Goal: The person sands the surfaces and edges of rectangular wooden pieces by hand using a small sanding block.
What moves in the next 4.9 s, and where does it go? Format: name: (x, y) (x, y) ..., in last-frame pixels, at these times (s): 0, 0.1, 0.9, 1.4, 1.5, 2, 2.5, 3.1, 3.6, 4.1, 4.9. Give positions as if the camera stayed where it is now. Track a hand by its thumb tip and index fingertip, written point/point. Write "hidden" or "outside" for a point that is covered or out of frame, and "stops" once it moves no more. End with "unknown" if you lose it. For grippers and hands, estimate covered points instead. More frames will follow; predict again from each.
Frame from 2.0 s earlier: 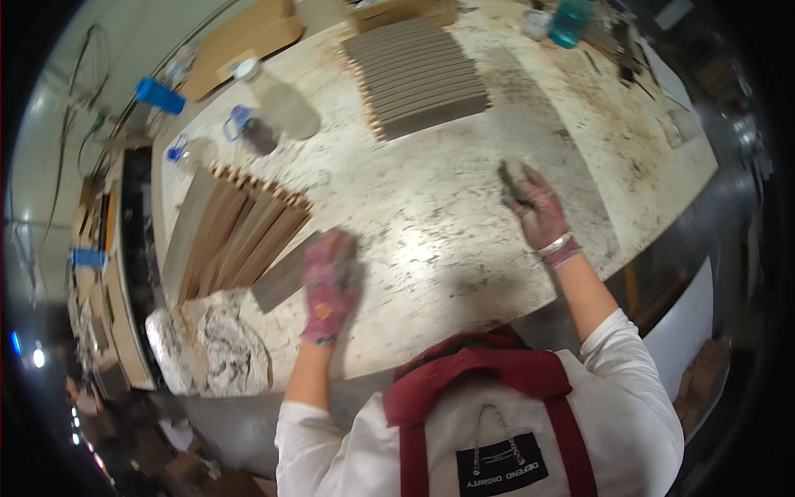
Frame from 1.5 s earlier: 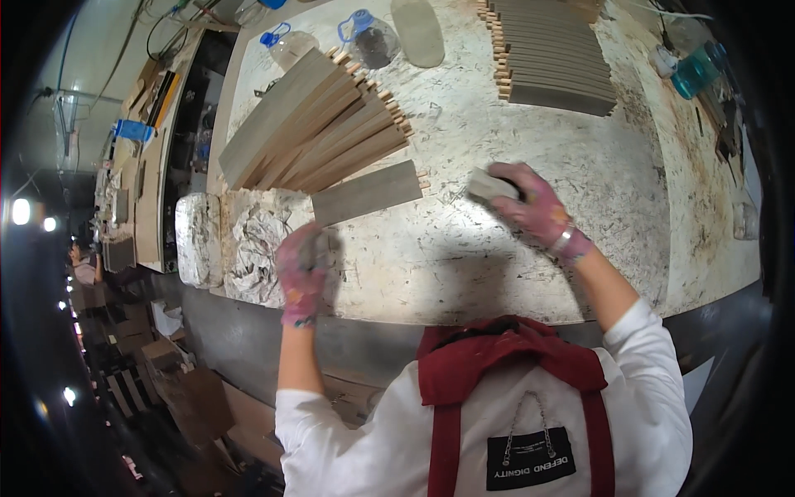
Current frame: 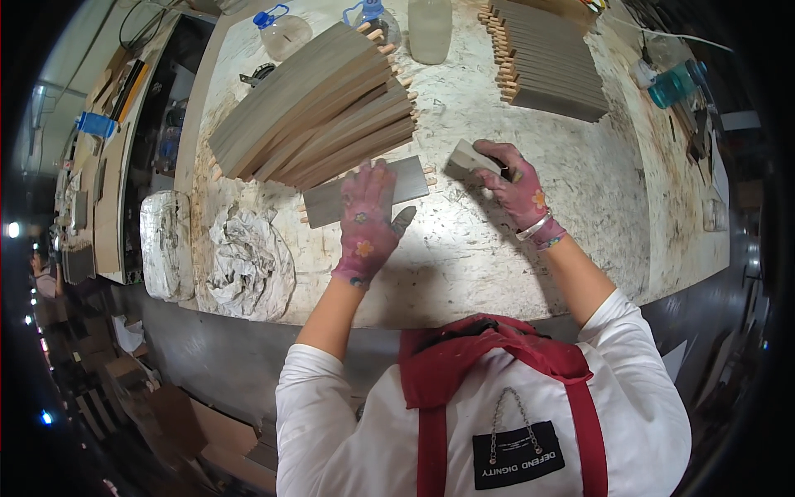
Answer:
small grey sanding block: (475, 162) (483, 162) (559, 188) (608, 142) (601, 124) (603, 143) (606, 192) (604, 232) (609, 276) (565, 268) (512, 196)
grey-brown wooden slat with dowels: (558, 106) (558, 106) (558, 106) (558, 106) (558, 106) (556, 131) (556, 210) (563, 240) (559, 241) (548, 241) (536, 240)
grey-brown wooden slat with dowels: (559, 96) (559, 96) (559, 96) (559, 96) (559, 96) (556, 116) (565, 171) (554, 171) stops
left hand: (408, 211)/(402, 175) (402, 208)/(398, 174) (396, 207)/(397, 194) (513, 139)/(501, 87) (514, 116)/(488, 68) (528, 121)/(513, 115) (544, 227)/(564, 177) (546, 263)/(561, 219) (549, 240)/(556, 213) (539, 226)/(552, 215) (568, 295)/(567, 262)
right hand: (476, 174)/(476, 149) (484, 174)/(485, 149) (566, 195)/(561, 176) (621, 143)/(617, 129) (615, 125)/(614, 113) (615, 148)/(612, 126) (623, 196)/(613, 182) (603, 239)/(605, 225) (600, 287)/(612, 269) (563, 273)/(563, 258) (525, 212)/(510, 198)

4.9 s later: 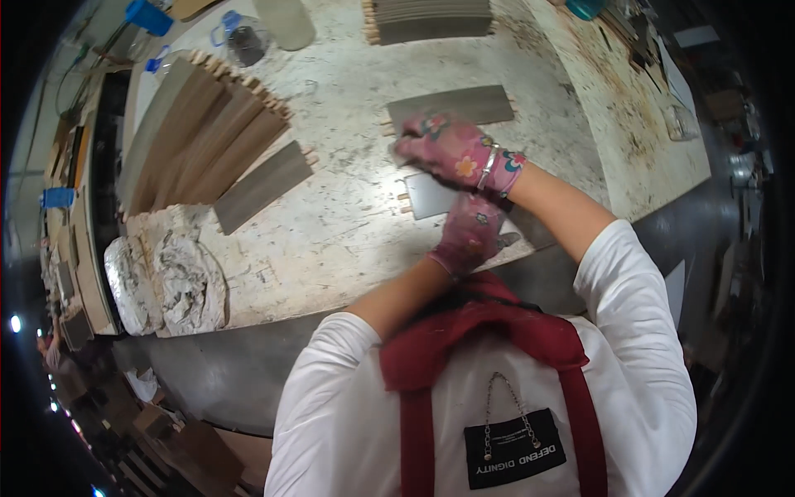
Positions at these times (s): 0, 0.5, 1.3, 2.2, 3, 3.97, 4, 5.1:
small grey sanding block: (404, 150) (400, 154) (355, 179) hidden hidden (553, 170) stops
left hand: (512, 240)/(503, 204) (309, 201)/(299, 181) (296, 199)/(291, 180) (284, 204)/(273, 176) (289, 204)/(276, 174) (426, 216)/(438, 187) (444, 221)/(456, 191) (463, 195)/(461, 153)
right hand: (423, 163)/(401, 153) (412, 162)/(406, 139) (361, 187)/(359, 165) (311, 170)/(298, 154) (336, 148)/(331, 124) (570, 173)/(563, 161) (565, 172)/(559, 158) (551, 179)/(553, 163)

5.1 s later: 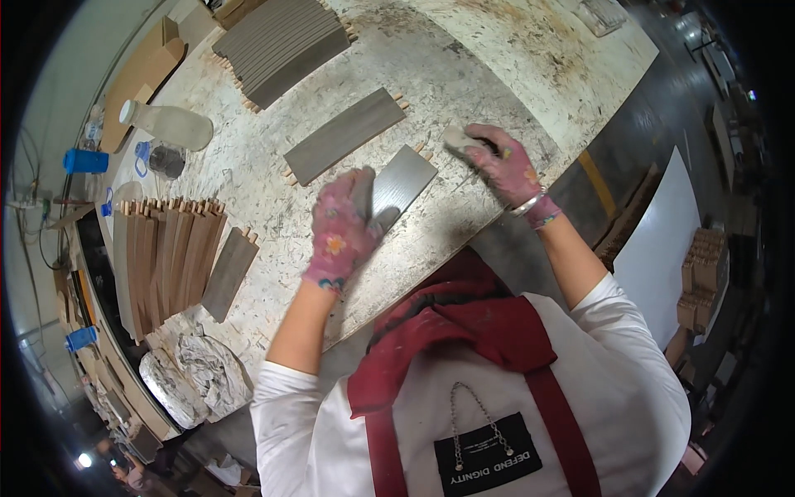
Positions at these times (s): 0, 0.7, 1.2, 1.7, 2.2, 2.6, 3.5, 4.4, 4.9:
small grey sanding block: (465, 142) (431, 165) (328, 239) (414, 136) (333, 214) (422, 110) (432, 114) (407, 111) (421, 116)
grey-brown wooden slat with dowels: (388, 199) (381, 206) (395, 203) (386, 206) (383, 203) (383, 204) (379, 207) (339, 227) (236, 269)
left hand: (386, 208)/(367, 171) (434, 237)/(420, 204) (447, 243)/(437, 216) (441, 244)/(425, 205) (368, 259)/(336, 225) (404, 236)/(376, 193) (368, 257)/(351, 213) (298, 245)/(288, 226) (254, 289)/(225, 261)
right hand: (466, 150)/(466, 131) (443, 184)/(434, 158) (344, 232)/(327, 232) (426, 147)/(413, 128) (346, 226)/(336, 202) (432, 114)/(423, 100) (457, 117)/(442, 105) (428, 109)/(412, 101) (444, 109)/(420, 105)

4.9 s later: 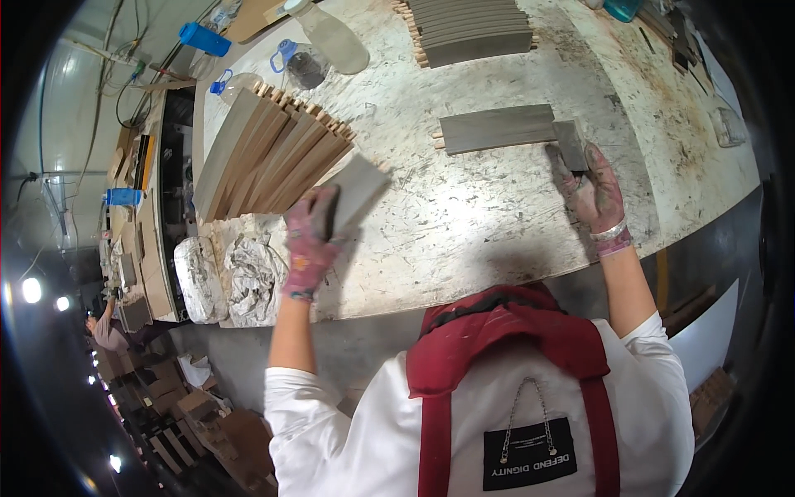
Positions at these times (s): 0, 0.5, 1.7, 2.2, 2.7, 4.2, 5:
small grey sanding block: (570, 145) (584, 148) (460, 199) (594, 146) (573, 183) (553, 131) (562, 137)
grey-brown wooden slat with dowels: (498, 128) (505, 127) (507, 155) (508, 158) (502, 159) (507, 158) (480, 144)
left hand: (349, 228)/(335, 189) (484, 156)/(477, 110) (478, 149)/(492, 132) (495, 163)/(506, 133) (514, 181)/(526, 147) (490, 188)/(490, 145) (461, 170)/(452, 132)
right hand: (592, 149)/(572, 136) (595, 150)/(589, 140) (469, 207)/(455, 197) (591, 155)/(596, 136) (572, 184)/(575, 168) (552, 141)/(558, 124) (561, 145)/(565, 125)

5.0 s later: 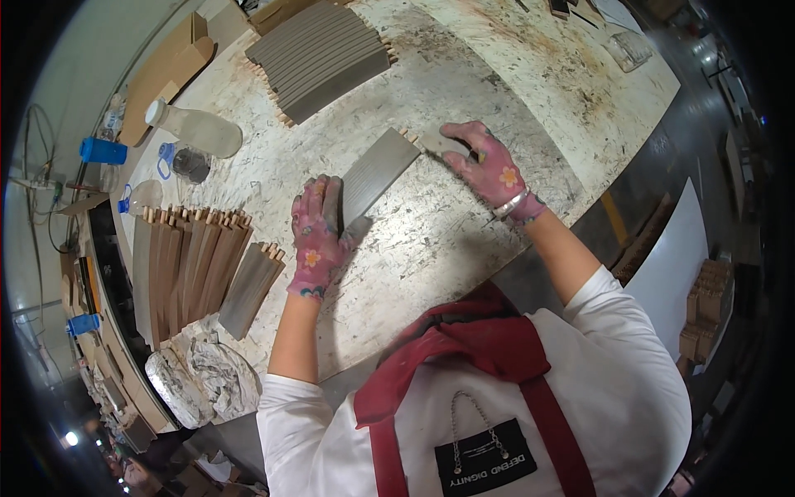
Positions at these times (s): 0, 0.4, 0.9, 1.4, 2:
small grey sanding block: (446, 144) (406, 133) (364, 175) (308, 196) (368, 126)
left hand: (358, 214)/(337, 181) (371, 208)/(359, 173) (421, 224)/(399, 193) (424, 223)/(406, 193) (415, 213)/(385, 174)
right hand: (447, 154)/(447, 131) (409, 145)/(412, 126) (387, 182)/(368, 165) (318, 200)/(304, 195) (368, 128)/(369, 111)

